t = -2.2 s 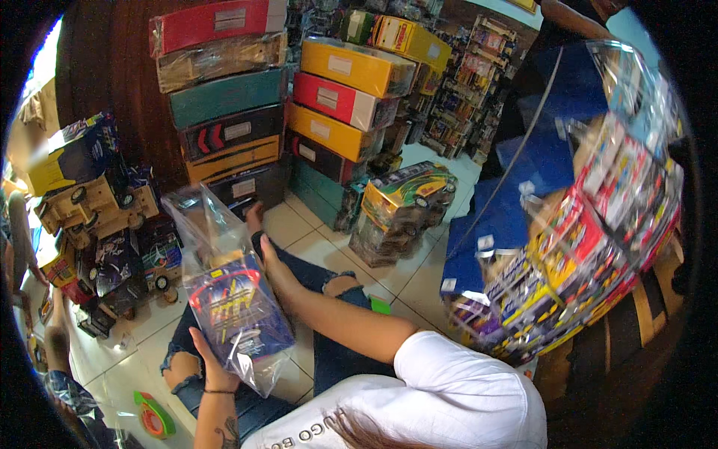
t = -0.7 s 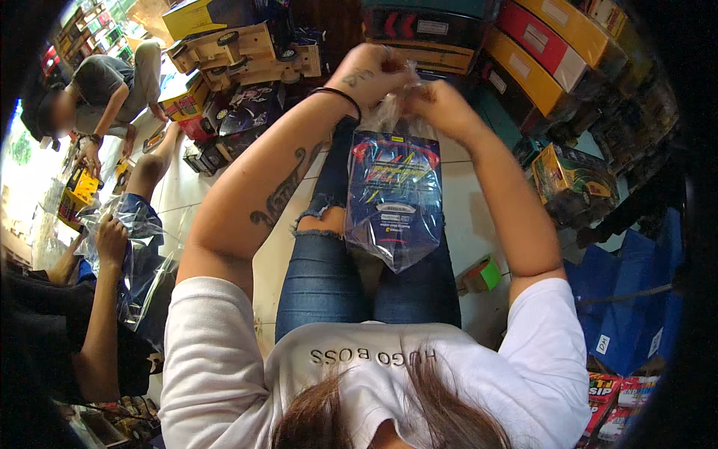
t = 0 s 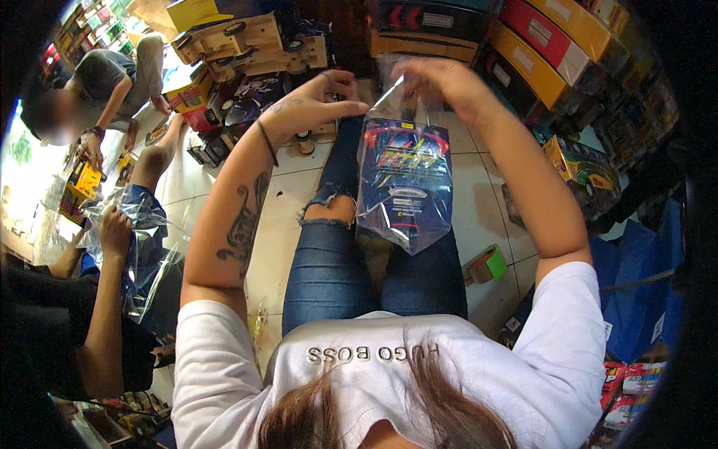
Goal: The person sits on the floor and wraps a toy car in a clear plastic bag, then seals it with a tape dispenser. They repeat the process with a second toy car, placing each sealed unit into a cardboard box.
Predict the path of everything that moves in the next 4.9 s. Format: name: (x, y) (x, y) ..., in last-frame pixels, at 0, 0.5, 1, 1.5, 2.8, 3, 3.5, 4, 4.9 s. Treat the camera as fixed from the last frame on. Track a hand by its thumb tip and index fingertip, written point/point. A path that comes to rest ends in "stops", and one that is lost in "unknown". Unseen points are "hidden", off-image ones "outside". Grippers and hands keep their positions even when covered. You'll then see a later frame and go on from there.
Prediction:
left hand: (366, 106)/(351, 72) (419, 98)/(408, 72) (397, 204)/(399, 122) (413, 99)/(406, 92) (411, 225)/(434, 152) (408, 232)/(434, 177) (389, 108)/(390, 84) (402, 235)/(437, 168) (383, 220)/(426, 149)
right hand: (415, 72)/(401, 74) (397, 113)/(386, 109) (434, 27)/(409, 29) (389, 116)/(381, 115) (397, 108)/(390, 115) (394, 101)/(392, 108) (416, 120)/(412, 98) (401, 114)/(387, 115) (471, 201)/(454, 192)

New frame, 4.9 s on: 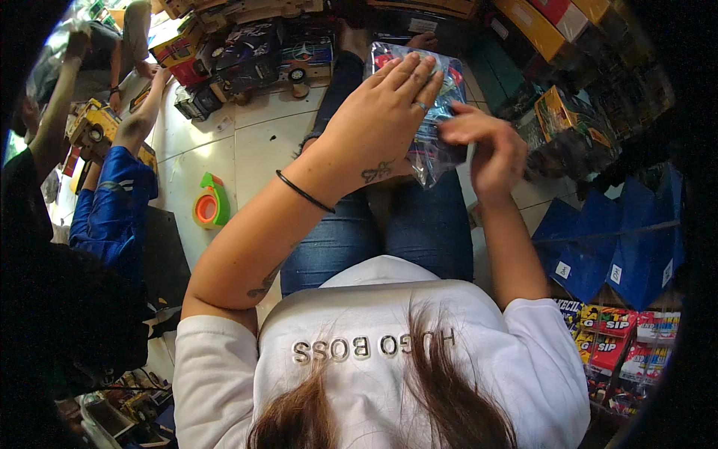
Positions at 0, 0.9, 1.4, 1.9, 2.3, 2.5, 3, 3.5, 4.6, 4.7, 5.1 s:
blue and yellow toy truck in clear plastic bag: (426, 110) (404, 111) (428, 140) (404, 118) (409, 124) (414, 146) (384, 129) (408, 130) (378, 77) (378, 92) (409, 131)
green and orange tape dispenser: hidden (553, 85) (381, 68) (491, 38) (498, 80) (359, 111) (424, 99) (514, 138) (472, 178) stops
left hand: (393, 146)/(440, 69) (427, 146)/(439, 97) (423, 149)/(436, 103) (413, 156)/(429, 108) (422, 163)/(436, 119) (418, 168)/(434, 123) (428, 169)/(442, 124) (410, 173)/(432, 132) (381, 20)/(358, 19) (369, 77)/(369, 50) (393, 110)/(366, 95)
right hand: (485, 125)/(465, 118) (574, 99)/(564, 85) (377, 74)/(365, 54) (548, 69)/(518, 44) (536, 61)/(497, 15) (370, 102)/(360, 76) (494, 106)/(442, 80) (536, 162)/(519, 132) (460, 108)/(432, 92) (453, 80)/(417, 66) (419, 77)/(408, 60)

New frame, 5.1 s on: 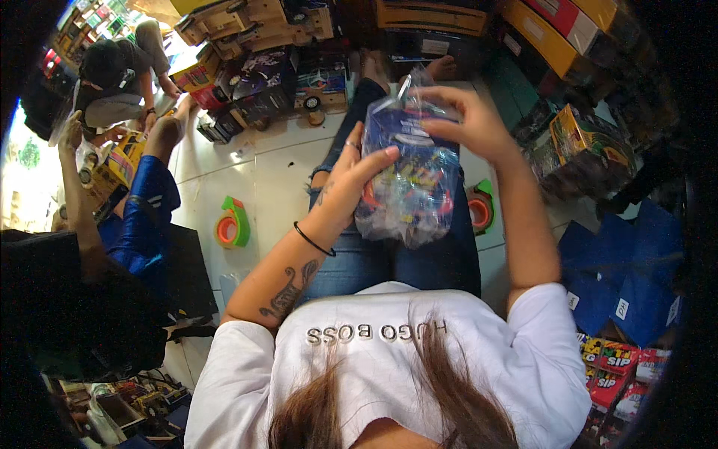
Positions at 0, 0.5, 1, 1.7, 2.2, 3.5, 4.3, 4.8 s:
blue and yellow toy truck in clear plastic bag: (409, 168) (409, 165) (414, 180) (410, 160) (400, 160) (406, 176) (394, 183) (400, 214)
green and orange tape dispenser: (480, 208) (480, 208) (485, 206) (490, 204) (523, 111) (511, 188) (497, 201) (492, 206)
left hand: (391, 151)/(372, 129) (402, 235)/(375, 104) (422, 222)/(402, 103) (412, 215)/(427, 166) (414, 206)/(427, 162) (404, 220)/(420, 182) (325, 87)/(368, 97) (367, 160)/(387, 172)
right hand: (415, 116)/(408, 96) (410, 82)/(410, 49) (403, 162)/(396, 128) (481, 211)/(499, 216) (542, 121)/(548, 106) (542, 214)/(522, 182) (493, 136)/(479, 98) (411, 157)/(388, 164)

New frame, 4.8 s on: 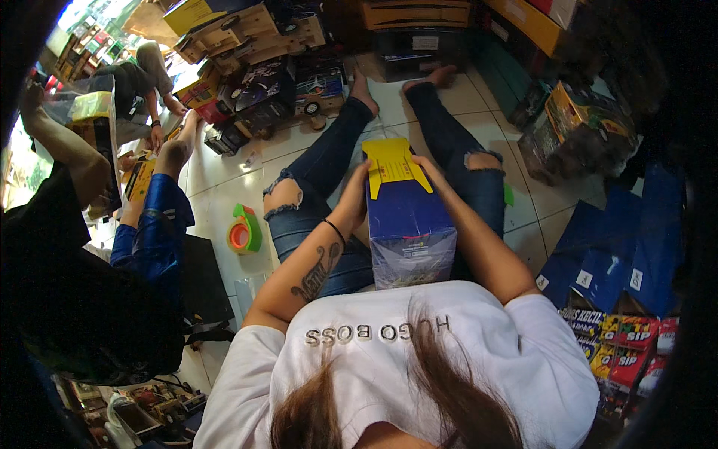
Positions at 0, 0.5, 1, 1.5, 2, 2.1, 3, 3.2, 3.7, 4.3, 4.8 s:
blue and yellow toy truck in clear plastic bag: (404, 208) (353, 133) (329, 189) (343, 183) (415, 202) (412, 205) (403, 211) (401, 213) (404, 213) (399, 220) (398, 222)
left hand: (367, 157)/(388, 167) (373, 161)/(303, 133) (368, 302)/(393, 245) (299, 130)/(313, 128) (371, 191)/(369, 167) (378, 200)/(365, 172) (385, 229)/(380, 221) (399, 222)/(396, 211) (378, 228)/(373, 212) (410, 205)/(407, 200) (401, 201)/(410, 201)
right hand: (410, 151)/(389, 160) (378, 89)/(364, 93) (324, 147)/(328, 142) (407, 170)/(421, 146) (448, 162)/(426, 151) (461, 186)/(452, 157) (437, 227)/(444, 218) (413, 216)/(418, 201) (441, 228)/(447, 222) (420, 199)/(421, 194) (416, 206)/(414, 192)

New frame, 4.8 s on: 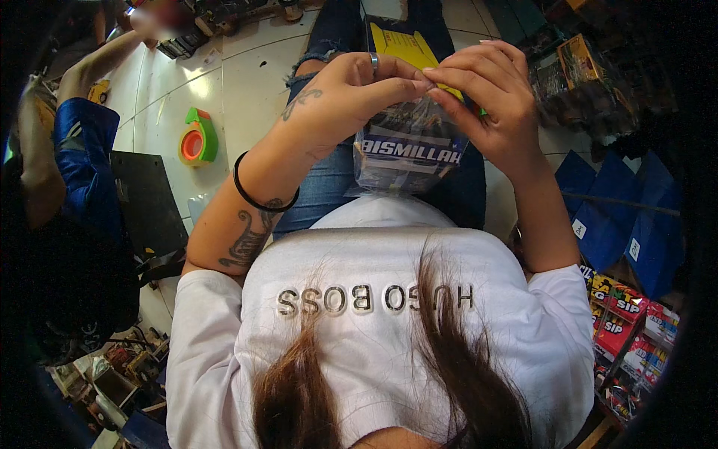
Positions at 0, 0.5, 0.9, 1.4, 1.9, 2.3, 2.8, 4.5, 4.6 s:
left hand: (421, 85)/(424, 91) (419, 94)/(410, 77) (422, 88)/(419, 80) (420, 109)/(408, 92) (415, 99)/(410, 91) (409, 108)/(407, 95) (390, 109)/(387, 96) (385, 114)/(388, 100) (381, 108)/(385, 94)
right hand: (434, 98)/(436, 79) (442, 98)/(445, 91) (437, 90)/(449, 80) (438, 106)/(443, 91) (441, 95)/(451, 79) (433, 118)/(441, 104) (439, 113)/(442, 100) (438, 125)/(442, 109) (438, 124)/(442, 110)

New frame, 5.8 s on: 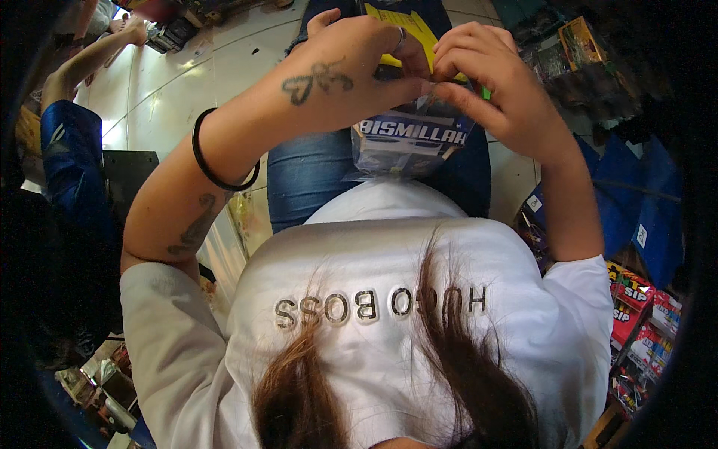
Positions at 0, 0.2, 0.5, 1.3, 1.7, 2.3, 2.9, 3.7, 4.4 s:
left hand: (414, 92)/(404, 78) (420, 87)/(409, 72) (412, 84)/(403, 72) (399, 89)/(386, 74) (409, 86)/(403, 72) (414, 80)/(402, 74) (411, 90)/(412, 85) (409, 91)/(402, 75) (396, 91)/(392, 75)
right hand: (445, 91)/(448, 78) (445, 91)/(449, 80) (443, 91)/(445, 72) (444, 85)/(452, 70) (438, 100)/(442, 87) (436, 105)/(440, 81) (480, 94)/(486, 72) (440, 98)/(445, 89) (426, 95)/(433, 86)

